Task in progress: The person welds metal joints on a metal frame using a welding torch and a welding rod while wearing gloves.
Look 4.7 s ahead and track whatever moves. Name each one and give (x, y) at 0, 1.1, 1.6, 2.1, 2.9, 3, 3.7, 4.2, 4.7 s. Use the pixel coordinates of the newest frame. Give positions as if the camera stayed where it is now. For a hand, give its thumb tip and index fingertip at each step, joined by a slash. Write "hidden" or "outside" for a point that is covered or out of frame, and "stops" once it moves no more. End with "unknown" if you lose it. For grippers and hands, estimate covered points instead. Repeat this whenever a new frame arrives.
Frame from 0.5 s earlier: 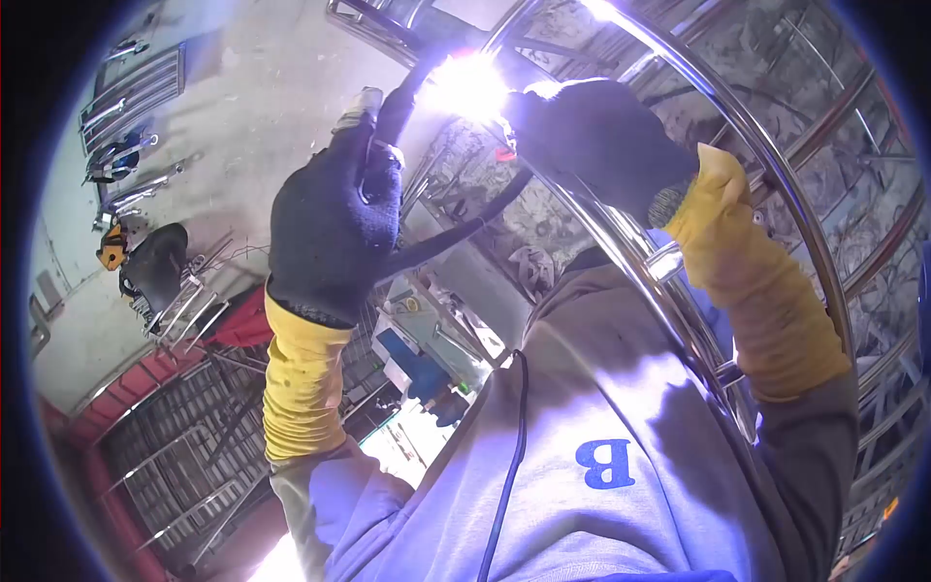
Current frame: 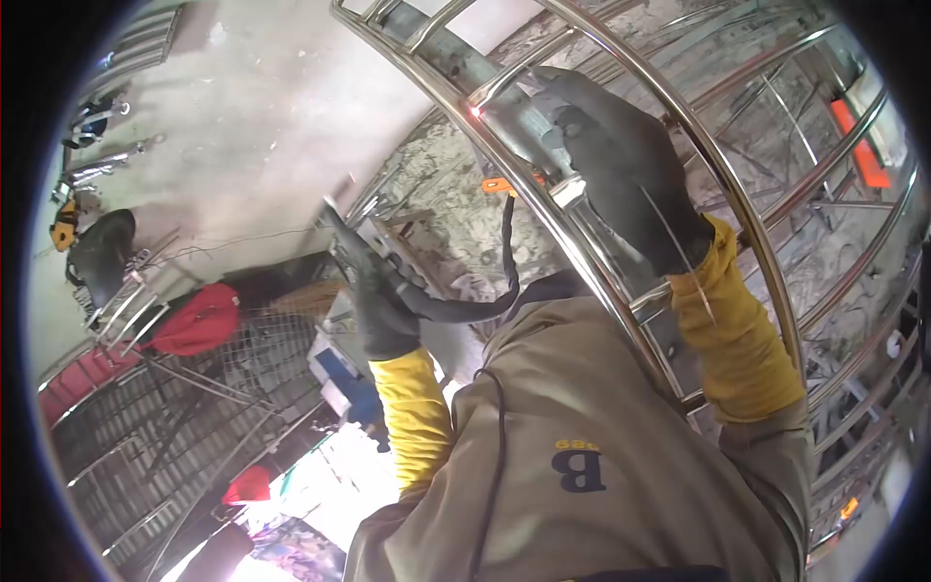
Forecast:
black TIG welding torch: (354, 247) (449, 304) (446, 315) (389, 321) (417, 231) (422, 222) (439, 173) (458, 149) (468, 151)
thin welding filler rod: (673, 240) (623, 225) (652, 319) (667, 395) (662, 385) (663, 383) (655, 367) (652, 374) (652, 375)
left hand: (368, 262)/(382, 254) (460, 306)/(467, 309) (456, 327)/(460, 323) (400, 354)/(388, 328) (388, 273)/(383, 191) (392, 258)/(391, 177) (410, 184)/(424, 117) (421, 158)/(417, 134) (417, 153)/(415, 126)
right hand: (568, 135)/(547, 99) (556, 150)/(533, 116) (589, 95)/(572, 74) (582, 266)/(584, 224) (599, 305)/(592, 275) (598, 306)/(590, 272) (590, 296)/(588, 254) stops

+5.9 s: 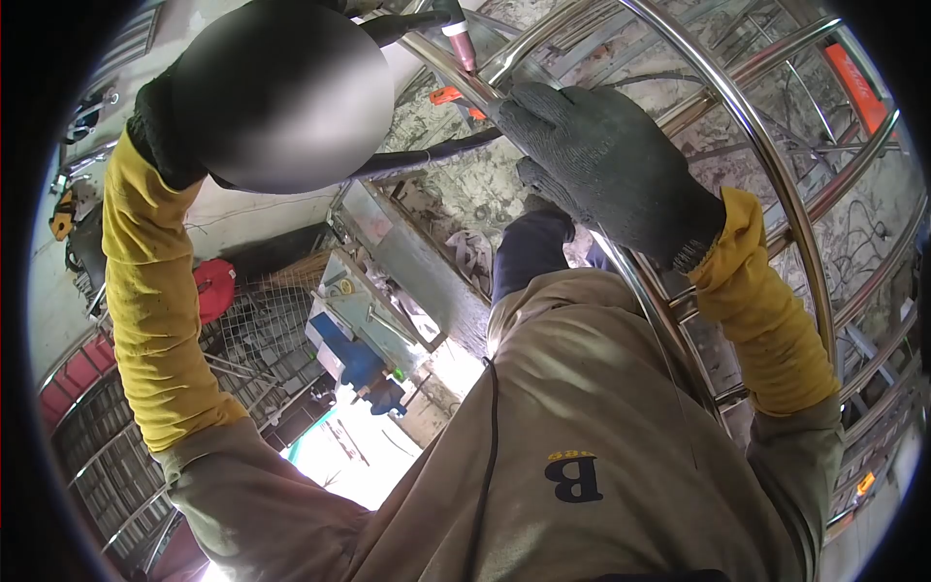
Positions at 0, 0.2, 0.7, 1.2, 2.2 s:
black TIG welding torch: (381, 29) (376, 31) (395, 29) (399, 32) (365, 51)
left hand: (327, 40)/(356, 13) (331, 38)/(360, 17) (343, 36)/(356, 23) (355, 50)/(372, 25) (354, 58)/(365, 33)
right hand: (537, 172)/(503, 112) (533, 176)/(520, 135) (528, 168)/(511, 116) (552, 173)/(533, 133) (554, 179)/(531, 130)

